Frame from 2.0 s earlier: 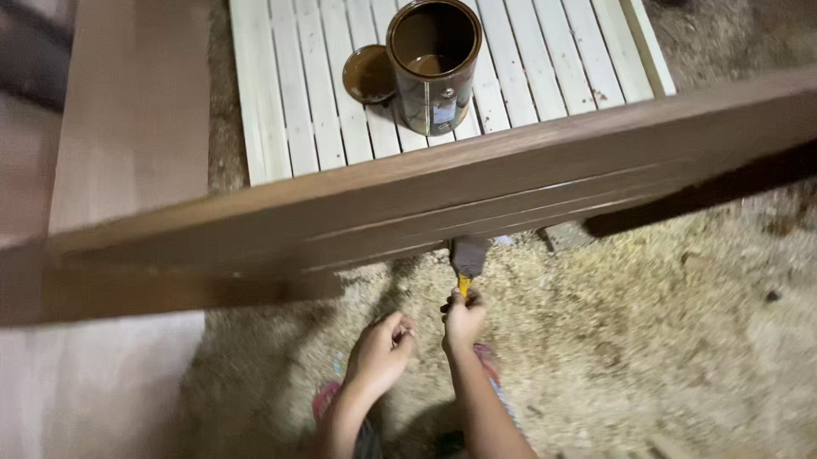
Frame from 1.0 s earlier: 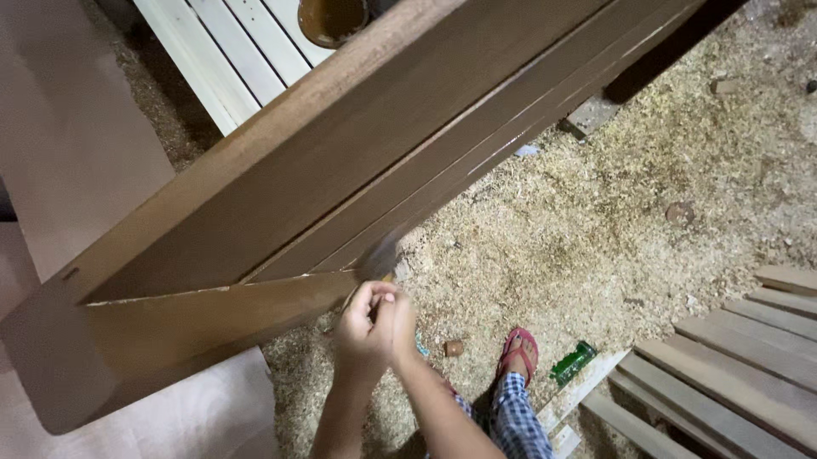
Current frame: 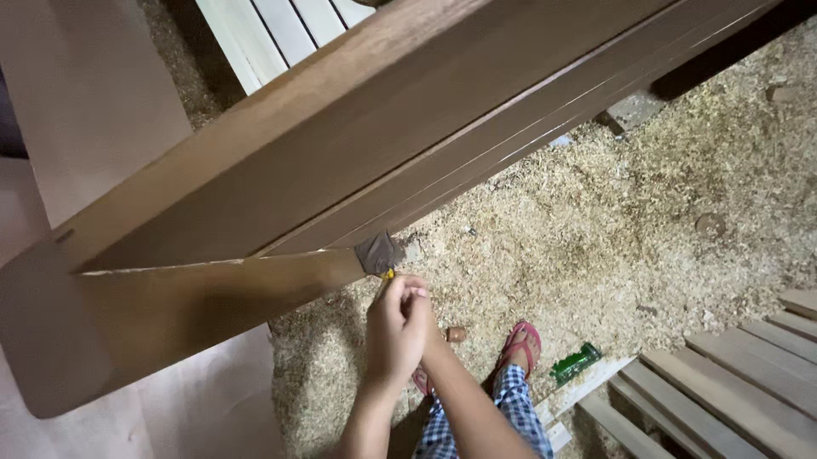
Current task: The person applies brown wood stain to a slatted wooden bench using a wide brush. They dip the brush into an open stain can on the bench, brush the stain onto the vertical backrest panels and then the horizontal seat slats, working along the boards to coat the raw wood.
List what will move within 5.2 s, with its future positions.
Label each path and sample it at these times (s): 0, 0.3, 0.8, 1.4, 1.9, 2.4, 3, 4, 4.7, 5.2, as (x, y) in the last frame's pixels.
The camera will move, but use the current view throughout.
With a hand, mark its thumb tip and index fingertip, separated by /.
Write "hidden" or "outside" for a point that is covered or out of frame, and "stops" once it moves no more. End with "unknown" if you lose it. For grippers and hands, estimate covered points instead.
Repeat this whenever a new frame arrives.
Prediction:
wide paintbrush with yellow and black handle: (384, 265) (444, 226) (634, 117) (617, 135) (600, 152) (717, 85) (708, 91) (784, 65) (765, 46) outside
left hand: (418, 296)/(424, 290) (443, 291)/(449, 289) (512, 233)/(514, 233) (599, 177)/(593, 184) (656, 155)/(648, 159) (716, 138)/(704, 145) (750, 121)/(738, 131) (663, 143)/(651, 149) (713, 147)/(704, 151) (714, 136)/(710, 142)
right hand: (393, 278)/(386, 285) (460, 247)/(455, 233) (653, 132)/(646, 122) (643, 162)/(629, 157) (617, 180)/(605, 174) (722, 94)/(703, 110) (727, 114)/(716, 109) (785, 90)/(784, 82) (773, 56)/(765, 59) outside

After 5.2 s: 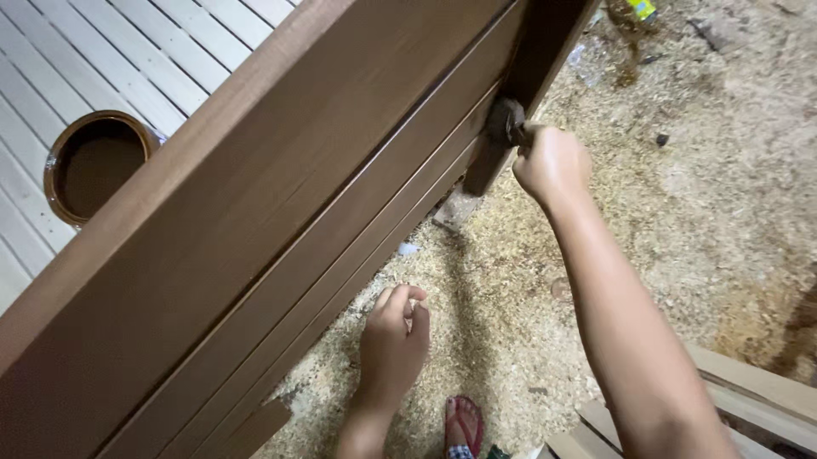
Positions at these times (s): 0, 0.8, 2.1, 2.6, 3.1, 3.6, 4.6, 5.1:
wide paintbrush with yellow and black handle: (514, 129) (539, 194) (555, 126) (510, 164) (479, 186) (369, 298) outside (394, 450)
left hand: (416, 300)/(422, 299) (428, 297)/(437, 291) (443, 317)/(452, 314) (439, 309)/(447, 308) (408, 324)/(416, 328) (296, 422)/(301, 416) outside outside
right hand: (535, 161)/(528, 136) (544, 218)/(550, 195) (586, 151)/(578, 144) (532, 204)/(534, 166) (486, 204)/(490, 198) (371, 320)/(376, 297) outside outside/(413, 450)

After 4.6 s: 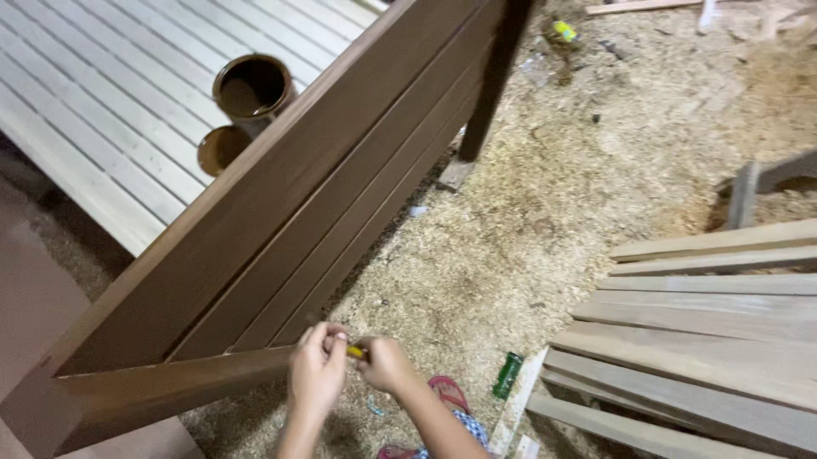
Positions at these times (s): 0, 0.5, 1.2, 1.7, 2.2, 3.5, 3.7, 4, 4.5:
wide paintbrush with yellow and black handle: (347, 349) (453, 251) (197, 118) (6, 148) (105, 130) (330, 172) (331, 178) (308, 161) (277, 168)
left hand: (341, 339)/(344, 337) (372, 279)/(369, 278) outside outside outside (242, 142)/(252, 141) (237, 148)/(247, 147) (229, 148)/(240, 149) (225, 166)/(237, 169)
right hand: (358, 360)/(352, 346) (456, 272)/(464, 255) (239, 155)/(237, 143) (37, 179)/(51, 177) (134, 143)/(115, 151) (320, 177)/(331, 185) (319, 181)/(332, 189) (289, 170)/(309, 178) (255, 188)/(275, 184)

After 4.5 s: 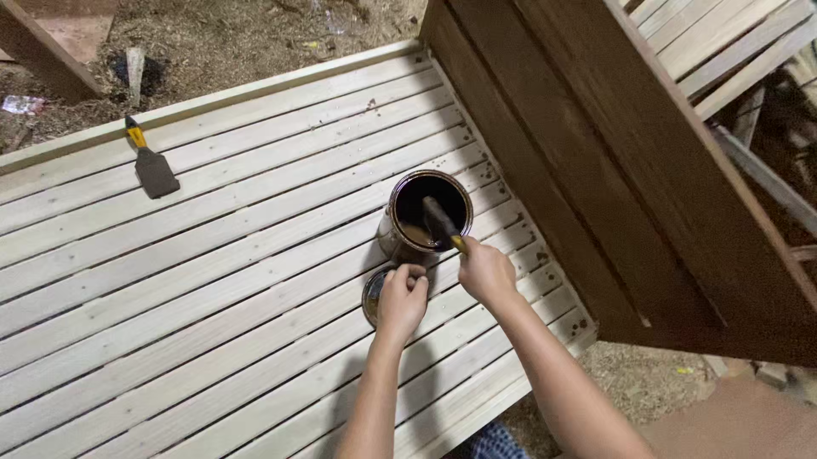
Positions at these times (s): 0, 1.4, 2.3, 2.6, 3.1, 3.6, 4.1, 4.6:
wide paintbrush with yellow and black handle: (449, 231) (458, 223) (565, 217) (585, 225) (630, 306) (637, 331) (546, 159) (482, 52)
left hand: (424, 277)/(421, 272) (429, 272)/(426, 268) (454, 283)/(450, 277) (475, 291)/(471, 283) (498, 303)/(494, 296) (521, 326)/(517, 318) (457, 284)/(452, 278) (454, 176)/(447, 170)
right hand: (466, 255)/(463, 239) (485, 243)/(472, 229) (571, 240)/(563, 243) (591, 247)/(583, 245) (640, 335)/(631, 330) (638, 367)/(629, 358) (550, 178)/(540, 177) (485, 66)/(477, 71)

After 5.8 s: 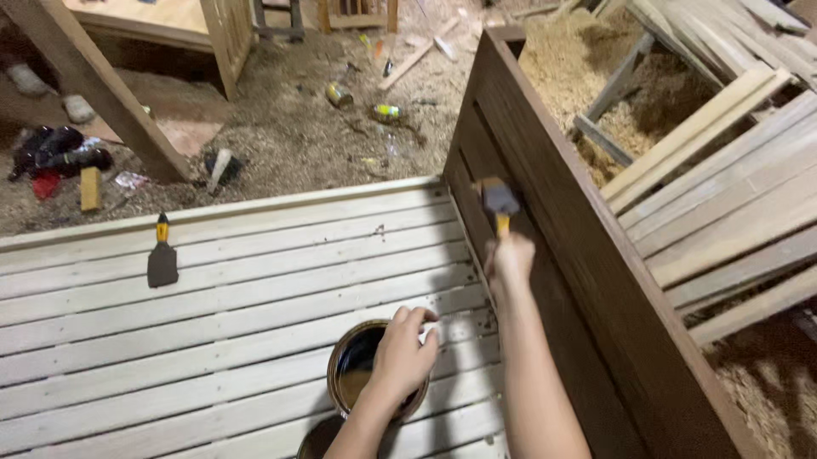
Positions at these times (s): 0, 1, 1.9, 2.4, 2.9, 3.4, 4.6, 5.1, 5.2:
wide paintbrush with yellow and black handle: (502, 212) (502, 294) outside outside outside outside outside outside outside
left hand: (434, 331)/(432, 320) (445, 400)/(445, 388) outside outside outside outside outside outside outside
right hand: (505, 229)/(497, 240) (505, 306)/(496, 309) outside outside outside outside outside outside outside

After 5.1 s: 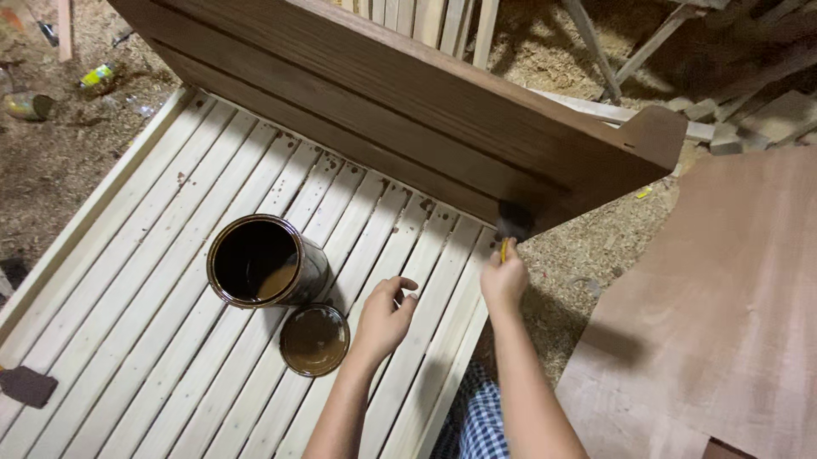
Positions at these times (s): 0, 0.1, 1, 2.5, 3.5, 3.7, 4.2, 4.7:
wide paintbrush with yellow and black handle: (509, 235) (511, 238) (443, 207) (410, 181) (484, 237) (454, 230) (485, 244) (487, 250)
left hand: (413, 297)/(413, 288) (415, 296)/(416, 287) (407, 288)/(406, 279) (365, 259)/(364, 253) (398, 294)/(397, 286) (392, 311)/(392, 303) (397, 321)/(398, 314) (396, 313)/(395, 307)
right hand: (497, 255)/(507, 241) (501, 269)/(509, 254) (450, 247)/(451, 221) (415, 191)/(417, 180) (481, 259)/(488, 256) (450, 251)/(461, 238) (470, 266)/(484, 257) (476, 269)/(485, 267)

